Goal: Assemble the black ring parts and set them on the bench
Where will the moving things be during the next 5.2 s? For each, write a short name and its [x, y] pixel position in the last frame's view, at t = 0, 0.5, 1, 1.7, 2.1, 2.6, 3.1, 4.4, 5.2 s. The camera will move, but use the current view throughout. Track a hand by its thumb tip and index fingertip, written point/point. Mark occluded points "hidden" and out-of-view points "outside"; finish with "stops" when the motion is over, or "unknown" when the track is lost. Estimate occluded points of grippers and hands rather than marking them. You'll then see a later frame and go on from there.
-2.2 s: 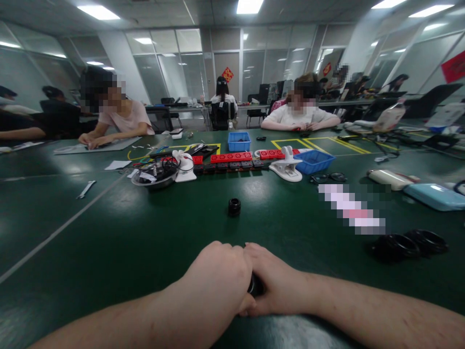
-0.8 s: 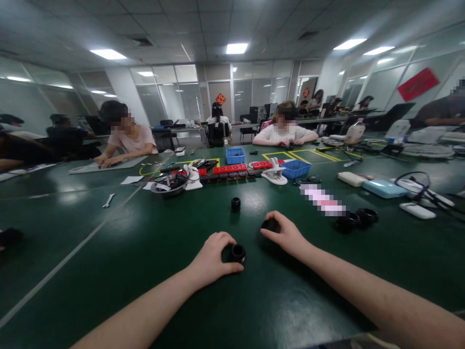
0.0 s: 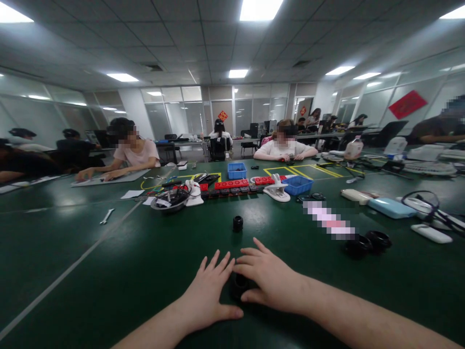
black threaded cylindrical fitting: [240, 284] [252, 239] [313, 255] [391, 297] [390, 282] [385, 275] stops
black ring nut: [276, 262] [276, 269] [276, 269] [276, 269] [276, 269] [276, 269] [265, 257] [368, 310] [429, 291]
left hand: [241, 318]/[237, 260] [242, 315]/[237, 259] [242, 310]/[237, 260] stops
right hand: [244, 304]/[233, 270] [250, 245]/[251, 236] [309, 255]/[310, 249] [389, 298]/[379, 285] [389, 285]/[387, 272] [383, 271]/[386, 254] [260, 263]/[259, 248] [353, 304]/[364, 306] [409, 283]/[415, 285]

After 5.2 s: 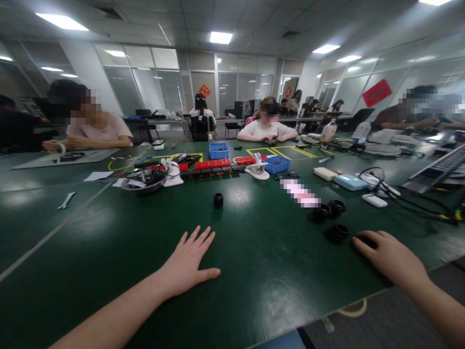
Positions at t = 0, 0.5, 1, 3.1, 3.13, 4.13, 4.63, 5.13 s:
black ring nut: [365, 241] [372, 220] [352, 222] [322, 192] [322, 192] [313, 199] [332, 200] [335, 196]
right hand: [353, 236]/[357, 237] [360, 209]/[381, 208] [346, 223]/[354, 223] [316, 182]/[317, 179] [317, 184]/[318, 180] [310, 199]/[312, 198] [322, 204]/[322, 202] [329, 189]/[324, 183]

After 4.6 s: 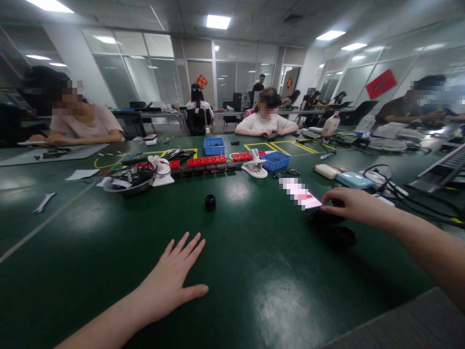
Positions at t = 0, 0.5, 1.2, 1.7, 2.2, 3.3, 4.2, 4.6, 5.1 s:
black ring nut: [336, 203] [339, 199] [339, 205] [327, 205] hidden hidden [205, 259] [195, 260] [195, 260]
black threaded cylindrical fitting: [210, 203] [210, 203] [210, 203] [210, 203] [210, 203] hidden [202, 264] [194, 265] [196, 270]
right hand: [325, 209]/[325, 205] [333, 192]/[328, 184] [324, 207]/[342, 208] [316, 211]/[316, 202] [314, 204]/[316, 201] [190, 277]/[193, 270] [202, 268]/[199, 256] [204, 270]/[195, 271] [194, 276]/[194, 287]

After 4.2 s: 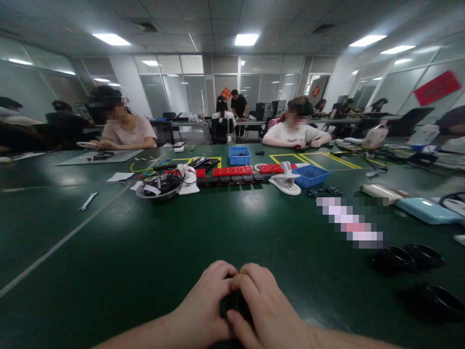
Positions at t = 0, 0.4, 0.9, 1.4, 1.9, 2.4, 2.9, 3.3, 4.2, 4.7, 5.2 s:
black ring nut: [238, 301] [228, 304] [227, 302] [237, 294] [239, 294] [228, 290] [240, 289] [237, 289] [239, 291] [240, 296] [222, 307]
black threaded cylindrical fitting: [232, 304] [223, 308] [224, 310] [230, 300] [227, 299] [218, 300] [234, 297] [233, 302] [236, 288] [233, 293] [219, 306]
left hand: [236, 325]/[246, 302] [233, 322]/[244, 307] [236, 322]/[245, 302] [238, 322]/[243, 285] [231, 309]/[240, 282] [235, 312]/[243, 279] [238, 314]/[243, 280] [230, 312]/[237, 286] [237, 310]/[247, 285] [232, 305]/[244, 285] [233, 324]/[242, 307]
right hand: [234, 314]/[230, 295] [240, 323]/[228, 320] [230, 334]/[225, 342] [230, 321]/[225, 280] [241, 304]/[228, 287] [238, 301]/[227, 306] [233, 308]/[229, 278] [237, 302]/[224, 286] [228, 302]/[224, 270] [234, 297]/[233, 292] [234, 324]/[221, 325]

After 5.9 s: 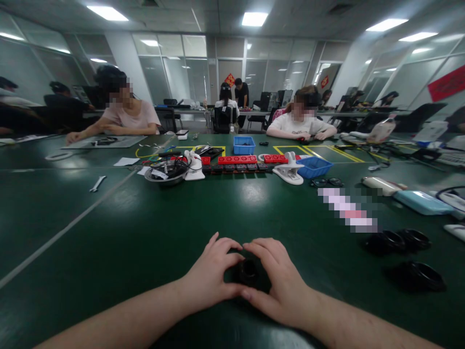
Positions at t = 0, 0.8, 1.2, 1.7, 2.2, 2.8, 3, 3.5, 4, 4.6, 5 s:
black ring nut: [251, 270] [240, 274] [253, 270] [253, 280] [250, 276] [251, 278] [250, 278] [245, 276] [255, 274] [243, 278] [239, 278]
black threaded cylindrical fitting: [246, 271] [232, 278] [247, 275] [240, 282] [238, 279] [241, 279] [238, 280] [235, 278] [248, 277] [235, 279] [231, 280]
right hand: [244, 292]/[242, 252] [259, 282]/[246, 294] [253, 281]/[247, 257] [259, 290]/[241, 282] [263, 307]/[236, 294] [250, 291]/[239, 271] [258, 290]/[236, 272] [255, 288]/[237, 292] [250, 290]/[243, 264] [263, 296]/[244, 301] [267, 298]/[241, 301]

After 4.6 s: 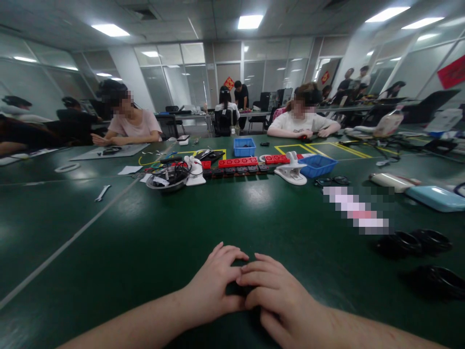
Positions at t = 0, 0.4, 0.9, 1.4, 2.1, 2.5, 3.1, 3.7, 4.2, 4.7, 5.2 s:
black ring nut: [243, 289] [239, 290] [253, 284] [251, 287] [243, 294] [248, 287] [254, 293] [241, 289] [256, 287] [253, 293] [243, 291]
black threaded cylindrical fitting: [237, 289] [233, 290] [249, 286] [244, 288] [235, 292] [238, 288] [244, 292] [235, 290] [251, 289] [242, 292] [235, 291]
left hand: [250, 305]/[255, 281] [247, 302]/[257, 277] [248, 305]/[257, 277] [247, 305]/[256, 278] [247, 310]/[254, 288] [250, 312]/[253, 290] [248, 309]/[256, 286] [248, 308]/[259, 280] [252, 309]/[258, 280] [247, 307]/[256, 286] [249, 308]/[259, 279]
right hand: [265, 309]/[245, 315] [269, 312]/[241, 316] [249, 297]/[243, 279] [257, 296]/[237, 282] [259, 301]/[234, 296] [265, 288]/[246, 301] [255, 303]/[241, 292] [265, 316]/[248, 334] [250, 305]/[247, 276] [261, 304]/[239, 291] [268, 307]/[249, 325]

